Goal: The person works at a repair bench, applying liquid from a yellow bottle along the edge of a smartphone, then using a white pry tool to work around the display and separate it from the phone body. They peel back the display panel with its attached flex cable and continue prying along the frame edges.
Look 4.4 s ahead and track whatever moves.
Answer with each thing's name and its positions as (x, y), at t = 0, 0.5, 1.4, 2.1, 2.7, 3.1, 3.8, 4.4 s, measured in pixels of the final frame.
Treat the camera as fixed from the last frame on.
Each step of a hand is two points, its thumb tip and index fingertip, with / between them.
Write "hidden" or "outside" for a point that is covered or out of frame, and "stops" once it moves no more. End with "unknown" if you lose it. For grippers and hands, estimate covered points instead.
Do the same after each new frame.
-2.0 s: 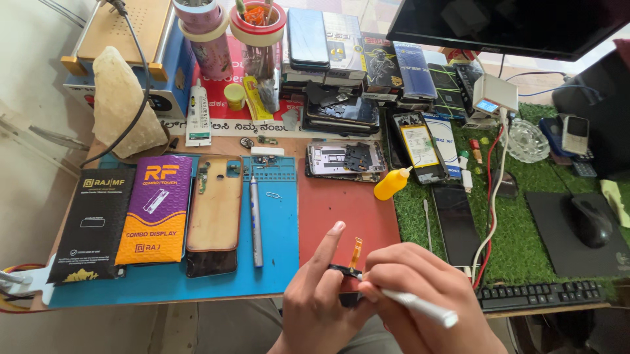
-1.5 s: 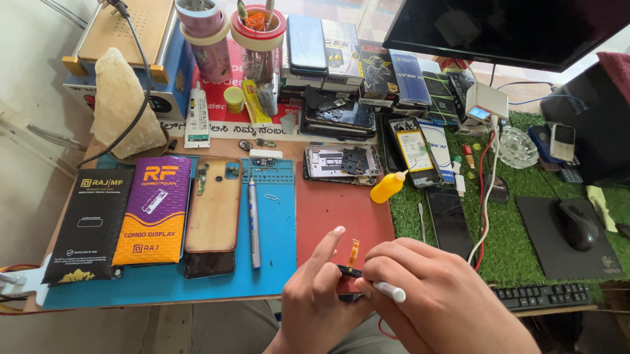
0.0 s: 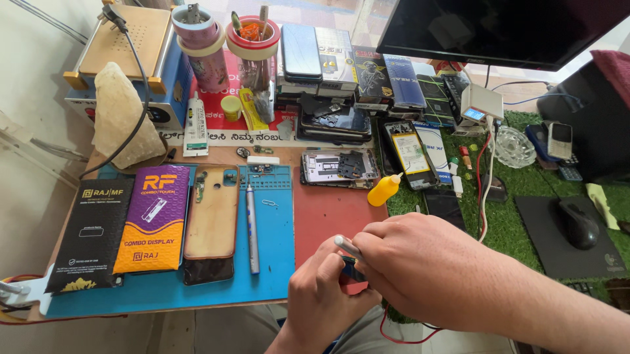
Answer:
black smartphone with orange flex cable: (348, 262) (345, 263) (347, 273) (351, 278) (354, 276) (351, 278) (351, 274) (344, 287)
white pen-shaped pry tool: (349, 249) (341, 250) (446, 296) (446, 310) (435, 303) (436, 316) (434, 313) (416, 218)
left hand: (377, 273)/(339, 257) (382, 279)/(335, 251) (367, 281)/(324, 269) (368, 286)/(347, 267) (369, 285)/(344, 262) (368, 284)/(335, 262) (369, 295)/(339, 260) (346, 251)/(331, 223)
right hand: (366, 278)/(370, 267) (369, 278)/(370, 266) (409, 292)/(405, 283) (401, 298)/(405, 288) (397, 291)/(397, 286) (397, 301)/(400, 293) (399, 301)/(399, 291) (403, 231)/(388, 225)

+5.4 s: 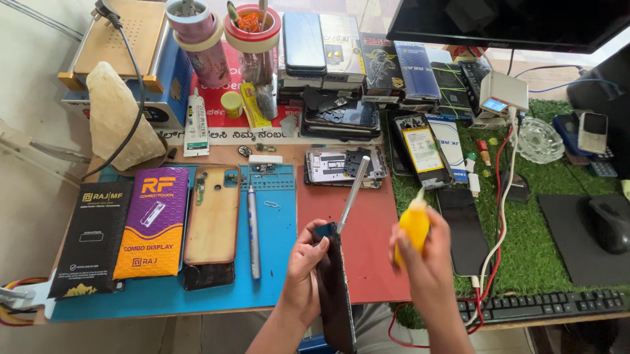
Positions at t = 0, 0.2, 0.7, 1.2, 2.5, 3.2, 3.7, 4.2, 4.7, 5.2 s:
white pen-shaped pry tool: (353, 193) (352, 193) (358, 191) (359, 190) (358, 190) (355, 187) (347, 183) (342, 182) stops
yellow squeeze bottle: (412, 230) (405, 293) (399, 308) (397, 306) (401, 321) (403, 338) (405, 334) (406, 335) (406, 340) (406, 348)
right hand: (406, 241)/(416, 214) (400, 308)/(414, 276) (386, 310)/(406, 285) (387, 306)/(404, 281) (388, 326)/(405, 298) (393, 345)/(412, 315) (393, 339)/(414, 310) (391, 341)/(414, 311) (394, 347)/(413, 314) outside/(417, 325)

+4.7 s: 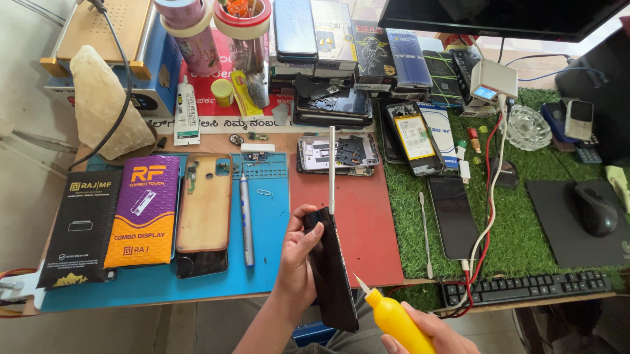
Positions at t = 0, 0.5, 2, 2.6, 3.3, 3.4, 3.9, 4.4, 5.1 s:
yellow squeeze bottle: (399, 325) (399, 332) (401, 351) outside outside (452, 322) (384, 196) (390, 199) (390, 199)
right hand: (388, 331)/(406, 299) (391, 343)/(410, 311) (404, 339)/(389, 350) (394, 331)/outside (444, 318)/(438, 298) (450, 306)/(453, 279) (369, 203)/(391, 181) (351, 246)/(373, 221) (340, 264)/(353, 236)

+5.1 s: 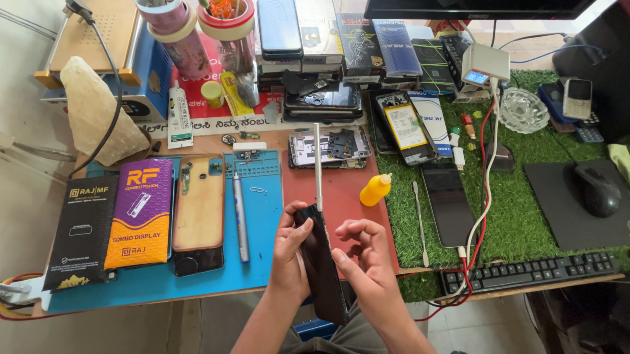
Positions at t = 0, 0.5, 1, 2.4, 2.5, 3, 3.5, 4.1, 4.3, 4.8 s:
black smartphone with orange flex cable: (322, 265) (321, 264) (323, 262) (324, 261) (325, 260) (328, 266) (330, 272) (327, 253) (325, 226) (326, 237)
white pen-shaped pry tool: (318, 167) (318, 166) (316, 164) (317, 164) (317, 164) (357, 180) (388, 235) (403, 253) (401, 252) (396, 273)
left hand: (308, 222)/(303, 204) (307, 222)/(303, 203) (307, 220)/(303, 202) (308, 219)/(304, 203) (309, 219)/(304, 203) (318, 223)/(312, 206) (324, 230)/(316, 212) (326, 227)/(312, 200) (333, 209)/(320, 179) (338, 246)/(324, 226)
right hand: (337, 257)/(350, 229) (346, 298)/(362, 258) (387, 289)/(388, 272) (365, 294)/(374, 259) (359, 268)/(361, 232) (337, 186)/(331, 196) (355, 233)/(349, 233) (368, 245)/(357, 239) (367, 238)/(358, 228) (366, 259)/(356, 247)

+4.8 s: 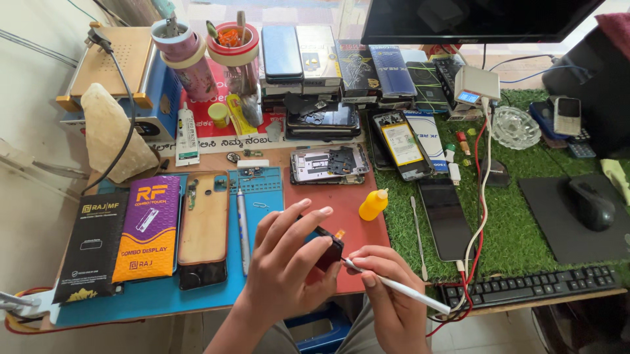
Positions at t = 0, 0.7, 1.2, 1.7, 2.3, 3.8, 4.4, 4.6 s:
black smartphone with orange flex cable: (326, 250) (315, 260) (317, 268) (307, 264) (305, 263) (303, 265) (300, 263) (296, 263)
white pen-shaped pry tool: (396, 286) (389, 288) (385, 298) (387, 316) (379, 318) (367, 312) stops
left hand: (338, 259)/(324, 239) (330, 281)/(313, 267) (326, 281)/(310, 267) (311, 271)/(296, 260) (312, 271)/(297, 258) (308, 273)/(295, 261) (300, 271)/(283, 261) (289, 271)/(270, 263)
right hand: (366, 272)/(356, 261) (366, 281)/(351, 274) (361, 291)/(347, 281) (358, 304)/(352, 289) (348, 304)/(344, 287) (340, 298)/(337, 286) stops

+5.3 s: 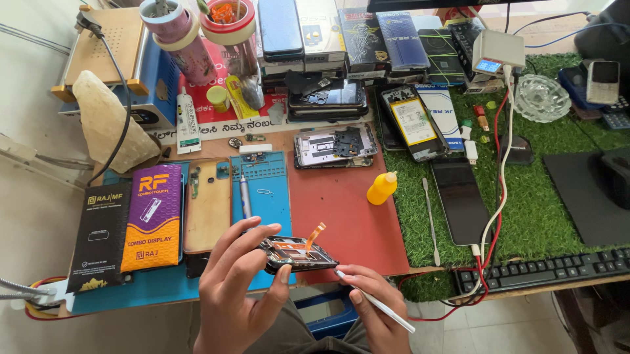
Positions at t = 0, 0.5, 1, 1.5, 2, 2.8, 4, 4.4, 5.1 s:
black smartphone with orange flex cable: (298, 254) (299, 250) (287, 246) (285, 245) (283, 247) stops
white pen-shaped pry tool: (375, 302) (377, 298) (390, 283) (374, 275) (381, 296) (364, 281) (364, 279) (355, 284) (355, 282)
left hand: (287, 266)/(266, 256) (290, 257)/(268, 250) (266, 247)/(244, 247) (258, 243)/(237, 247) (254, 244)/(236, 250) (261, 248)/(237, 256) (259, 247)/(241, 271) (257, 247)/(240, 270) (257, 246)/(254, 265)
right hand: (350, 291)/(345, 278) (355, 285)/(349, 274) (374, 274)/(362, 269) (352, 272)/(353, 258) (383, 291)/(363, 270) (356, 271)/(341, 271) (354, 271)/(344, 272) (341, 277)/(333, 272) (343, 280)/(334, 271)

